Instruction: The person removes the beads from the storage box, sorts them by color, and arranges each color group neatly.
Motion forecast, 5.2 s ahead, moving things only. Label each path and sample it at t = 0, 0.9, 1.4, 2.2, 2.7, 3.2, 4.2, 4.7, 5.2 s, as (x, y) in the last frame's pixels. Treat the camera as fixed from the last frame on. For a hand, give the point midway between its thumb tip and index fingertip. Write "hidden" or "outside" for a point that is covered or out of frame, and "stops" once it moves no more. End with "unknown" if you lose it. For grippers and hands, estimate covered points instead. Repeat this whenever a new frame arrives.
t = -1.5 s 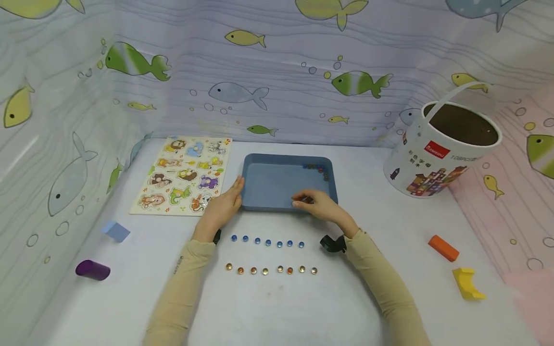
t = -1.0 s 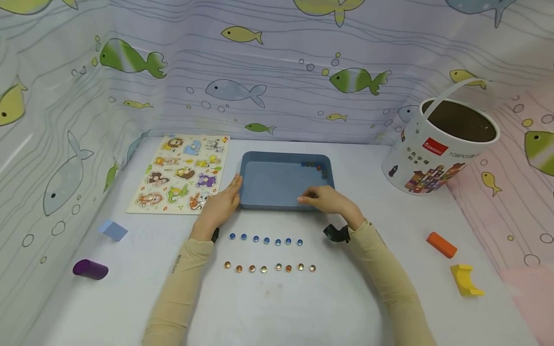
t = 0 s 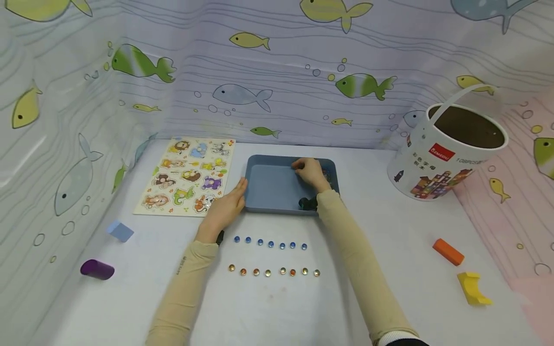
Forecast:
blue glass bead: (294, 167) (317, 175) (312, 221) (314, 248) stops
amber glass bead: hidden hidden (312, 168) (312, 168) (312, 168) (314, 167) (309, 167) (326, 204) (331, 263)
right hand: (288, 168) (313, 174) (309, 222) (313, 223) (316, 166) (309, 164) (304, 165) (321, 204) (325, 265)

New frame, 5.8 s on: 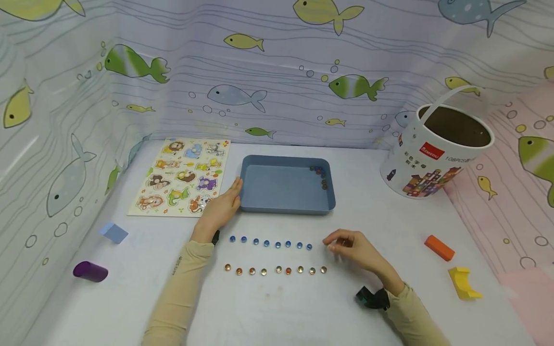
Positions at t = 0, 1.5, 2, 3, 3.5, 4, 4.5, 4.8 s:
amber glass bead: hidden hidden hidden hidden (302, 167) (297, 169) (308, 184) (323, 210)
right hand: (323, 247) (287, 160) (279, 169) (298, 169) (297, 168) (290, 168) (304, 183) (318, 209)

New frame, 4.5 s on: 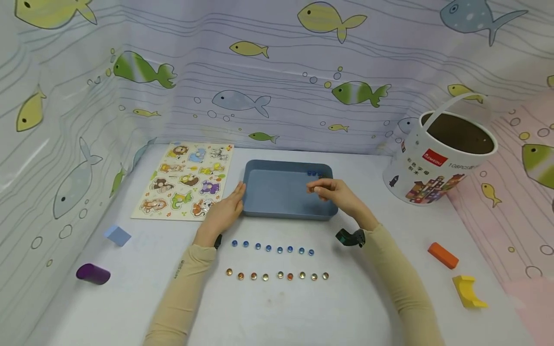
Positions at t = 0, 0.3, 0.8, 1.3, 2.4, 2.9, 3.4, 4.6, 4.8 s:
amber glass bead: (311, 188) (325, 214) (340, 265) (337, 275) stops
amber glass bead: hidden hidden hidden hidden hidden (303, 176) (298, 173) (329, 192) (340, 211)
right hand: (307, 188) (320, 214) (335, 269) (330, 277) (301, 171) (307, 163) (292, 171) (324, 192) (335, 210)

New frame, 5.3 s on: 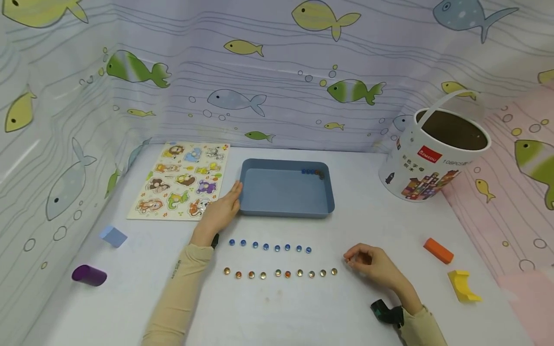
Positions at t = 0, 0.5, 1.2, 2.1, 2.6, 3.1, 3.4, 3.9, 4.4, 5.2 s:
amber glass bead: (347, 260) (348, 275) stops
blue glass bead: (304, 172) (304, 172) (304, 172) (302, 171) (302, 171) (305, 169) (316, 191) (316, 241) (319, 249) (319, 250)
right hand: (342, 263) (342, 273) (309, 176) (298, 171) (297, 171) (300, 169) (311, 193) (313, 243) (310, 251) (311, 176)

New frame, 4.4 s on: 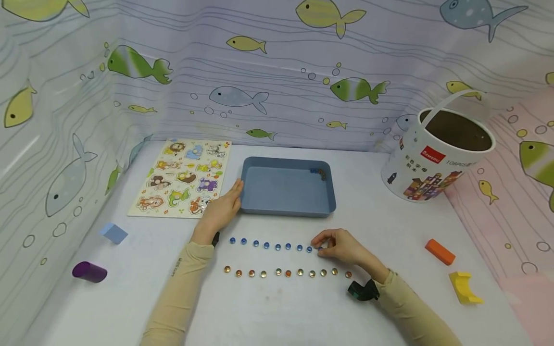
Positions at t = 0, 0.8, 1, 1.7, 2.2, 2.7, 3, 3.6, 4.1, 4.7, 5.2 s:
blue glass bead: (313, 170) (313, 170) (313, 170) (309, 172) (300, 172) (310, 174) (324, 187) (333, 242) (333, 249) stops
right hand: (311, 250) (312, 176) (310, 169) (304, 172) (295, 172) (307, 173) (321, 188) (331, 244) (326, 252) (308, 193) (297, 171)

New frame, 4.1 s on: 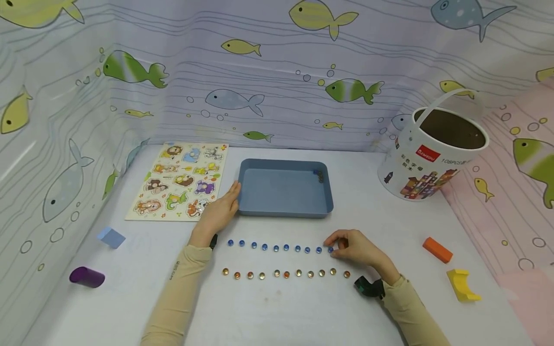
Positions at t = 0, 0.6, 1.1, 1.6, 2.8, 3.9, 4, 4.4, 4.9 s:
amber glass bead: hidden hidden hidden hidden (298, 173) (339, 200) (344, 210) (355, 260) (356, 274)
right hand: (324, 252) (305, 193) (294, 172) (291, 160) (293, 173) (334, 200) (339, 211) (351, 263) (350, 279)

